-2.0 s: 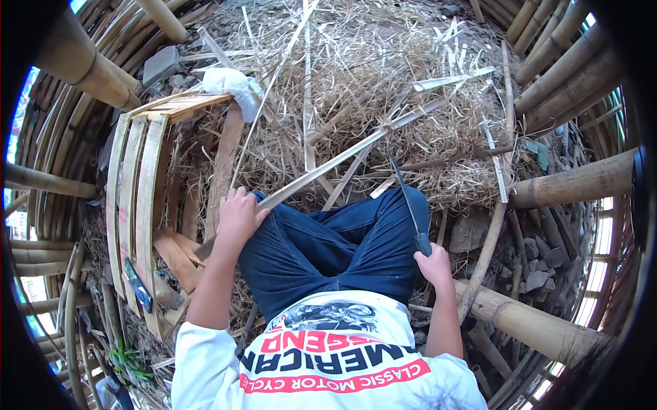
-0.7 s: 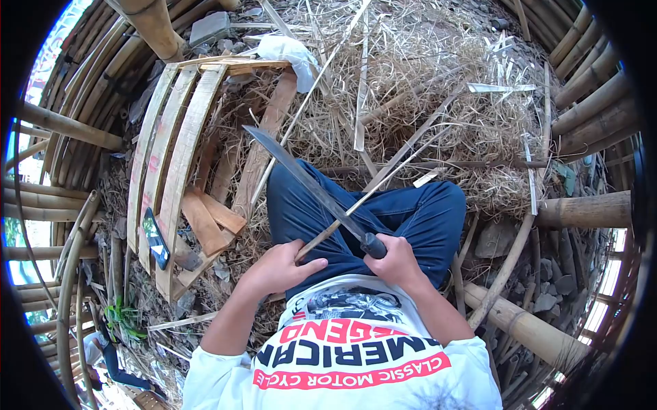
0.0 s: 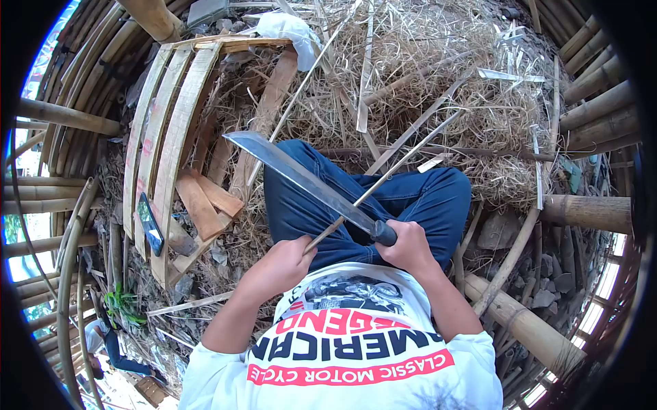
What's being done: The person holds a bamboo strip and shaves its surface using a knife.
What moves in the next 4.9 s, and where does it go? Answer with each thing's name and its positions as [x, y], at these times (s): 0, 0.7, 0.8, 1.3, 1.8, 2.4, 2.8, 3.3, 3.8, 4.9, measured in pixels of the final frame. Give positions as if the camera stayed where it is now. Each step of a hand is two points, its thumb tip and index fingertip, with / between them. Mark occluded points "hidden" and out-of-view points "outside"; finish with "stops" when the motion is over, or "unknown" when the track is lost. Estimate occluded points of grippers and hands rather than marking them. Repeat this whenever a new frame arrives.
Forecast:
long pale bamboo strip: [370, 191] [343, 199] [349, 195] [367, 191] [364, 199] [358, 198] [358, 198] [353, 204] [357, 202] [344, 209]
machete with dark handle: [311, 184] [416, 142] [413, 145] [300, 194] [308, 204] [312, 192] [344, 180] [375, 167] [297, 201] [361, 166]
left hand: [317, 248]/[307, 253] [283, 262]/[275, 268] [284, 259]/[276, 264] [308, 254]/[296, 271] [309, 264]/[297, 278] [302, 258]/[293, 274] [302, 257]/[289, 273] [297, 264]/[288, 279] [311, 258]/[300, 273] [287, 277]/[278, 291]
right hand: [378, 242]/[385, 237] [442, 211]/[447, 212] [435, 217]/[439, 219] [368, 247]/[375, 245] [380, 246]/[387, 244] [382, 244]/[390, 241] [394, 244]/[400, 239] [418, 227]/[424, 226] [367, 251]/[375, 248] [408, 222]/[413, 220]

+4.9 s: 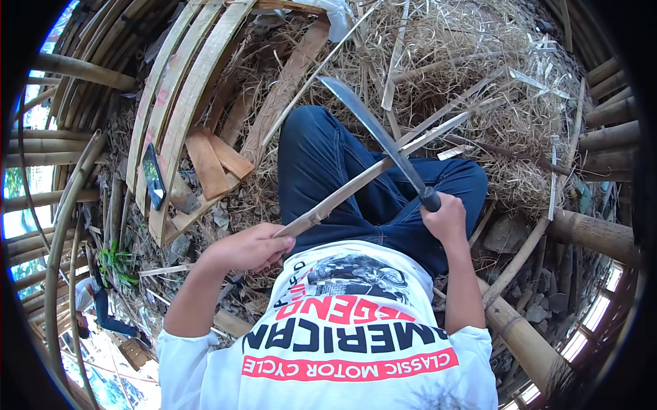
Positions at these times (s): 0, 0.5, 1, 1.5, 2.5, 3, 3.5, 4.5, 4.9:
long pale bamboo strip: [364, 178] [352, 176] [360, 171] [347, 176] [360, 175] [345, 177] [359, 171] [337, 167] [340, 168]
machete with dark handle: [384, 140] [422, 124] [307, 160] [412, 136] [369, 141] [446, 132] [310, 154] [394, 128] [367, 144]
left hand: [294, 244]/[282, 258] [279, 238]/[269, 251] [288, 225]/[278, 226] [266, 237]/[262, 232] [274, 236]/[264, 228] [252, 236]/[241, 226] [277, 225]/[268, 217] [245, 231]/[239, 231] [250, 231]/[246, 231]
right hand: [424, 205]/[429, 205] [441, 201]/[445, 203] [373, 226]/[384, 223] [436, 213]/[442, 214] [415, 217]/[421, 217] [432, 218]/[436, 223] [373, 226]/[384, 223] [434, 197]/[442, 197] [426, 205]/[434, 203]

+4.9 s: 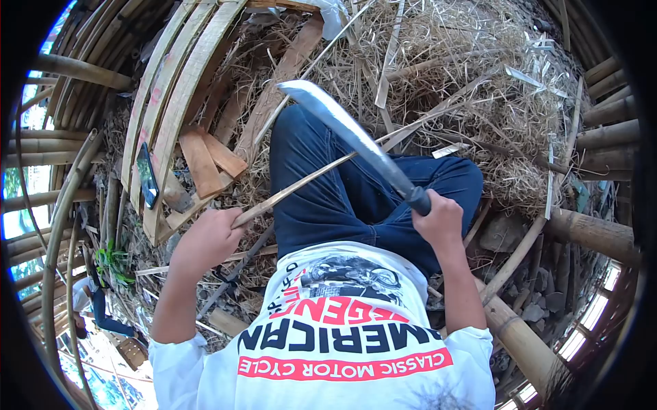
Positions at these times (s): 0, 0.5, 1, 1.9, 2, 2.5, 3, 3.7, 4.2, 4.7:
long pale bamboo strip: [331, 166] [333, 167] [332, 162] [373, 171] [375, 167] [371, 178] [358, 182] [353, 182] [356, 180] [378, 167]
machete with dark handle: [359, 141] [368, 129] [443, 116] [309, 160] [309, 162] [321, 165] [352, 155] [334, 159] [374, 144] [402, 140]
left hand: [240, 229]/[237, 230] [244, 226]/[242, 228] [247, 221]/[245, 222] [305, 228]/[291, 243] [308, 228]/[292, 242] [306, 232]/[294, 249] [287, 241]/[275, 256] [283, 238]/[269, 253] [284, 237]/[273, 253] [288, 236]/[277, 249]
right hand: [419, 203]/[427, 201] [419, 195]/[427, 192] [455, 185]/[460, 188] [355, 224]/[376, 224] [356, 228]/[377, 226] [367, 228]/[385, 229] [388, 218]/[408, 223] [373, 224]/[394, 228] [400, 210]/[415, 219] [420, 201]/[434, 214]

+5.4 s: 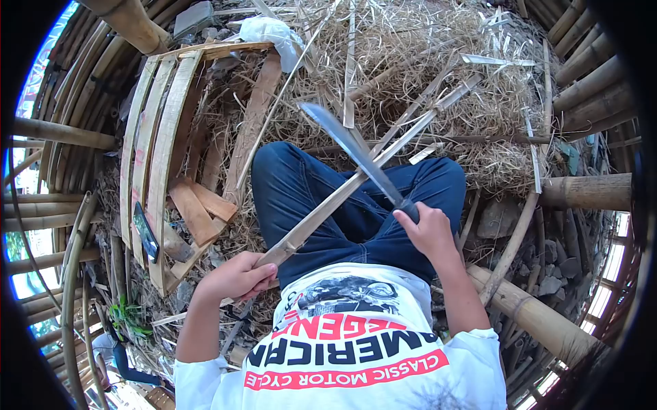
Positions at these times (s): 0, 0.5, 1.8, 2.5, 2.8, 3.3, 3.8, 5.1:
long pale bamboo strip: [346, 191] [343, 189] [352, 185] [354, 181] [358, 183] [355, 188] [353, 178] [343, 191]
machete with dark handle: [361, 159] [401, 142] [304, 183] [351, 153] [297, 189] [418, 129] [286, 195] [287, 201]
left hand: [274, 269]/[267, 282] [265, 271]/[258, 285] [284, 255]/[270, 246] [283, 252]/[270, 244] [288, 253]/[274, 245] [279, 263]/[266, 255] [282, 250]/[269, 240] [296, 255]/[289, 259]
right hand: [394, 212]/[415, 220] [424, 191]/[437, 202] [353, 246]/[376, 245] [386, 223]/[398, 227] [350, 246]/[373, 246] [434, 181]/[443, 195] [342, 248]/[363, 246] [340, 251]/[360, 248]

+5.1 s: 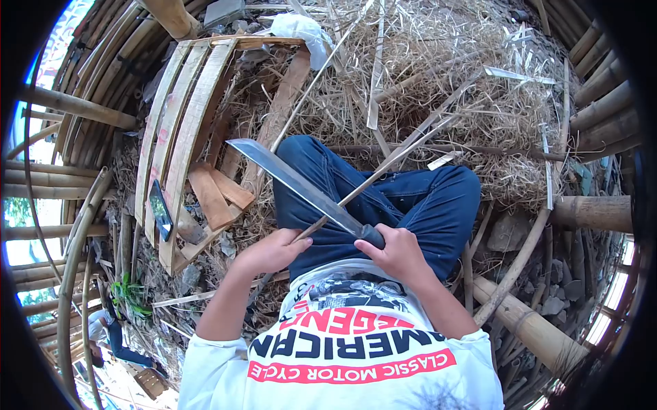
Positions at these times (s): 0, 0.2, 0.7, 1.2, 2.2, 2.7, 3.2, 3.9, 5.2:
long pale bamboo strip: [363, 187] [366, 184] [360, 180] [368, 179] [369, 178] [381, 182] [367, 183] [359, 191] [375, 186]
machete with dark handle: [308, 191] [319, 187] [405, 148] [311, 187] [398, 144] [373, 144] [386, 131] [444, 122] [329, 175]
left hand: [311, 244]/[304, 248] [311, 240]/[303, 244] [304, 236]/[292, 243] [310, 235]/[300, 237] [302, 237]/[286, 234] [302, 250]/[290, 241] [300, 252]/[291, 259] [288, 259]/[282, 264] [306, 247]/[291, 238]
right hand: [356, 244]/[375, 244] [369, 243]/[389, 243] [426, 210]/[435, 219] [359, 245]/[383, 243] [418, 209]/[426, 219] [398, 203]/[410, 209] [418, 183]/[435, 191] [456, 170]/[462, 179] [369, 238]/[388, 239]

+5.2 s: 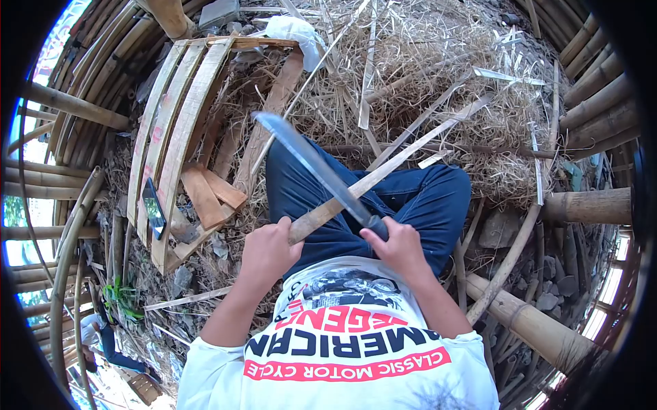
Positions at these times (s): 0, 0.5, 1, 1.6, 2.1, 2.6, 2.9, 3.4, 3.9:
long pale bamboo strip: [368, 181] [370, 178] [364, 179] [371, 173] [366, 181] [377, 166] [402, 167] [396, 178] [398, 183]
machete with dark handle: [322, 171] [348, 159] [437, 127] [317, 173] [401, 135] [385, 155] [366, 172] [343, 179] [397, 159]
left hand: [300, 242]/[285, 234] [297, 241]/[283, 231] [291, 243]/[276, 234] [299, 236]/[286, 225] [290, 244]/[278, 233] [308, 225]/[304, 238] [334, 229]/[321, 242] [328, 244]/[330, 229] [325, 256]/[330, 237]
right hand: [362, 232]/[381, 234] [387, 214]/[405, 220] [448, 175]/[453, 191] [363, 227]/[382, 227] [419, 186]/[427, 196] [410, 211]/[418, 217] [399, 233]/[410, 235] [382, 239]/[399, 239] [424, 209]/[436, 218]

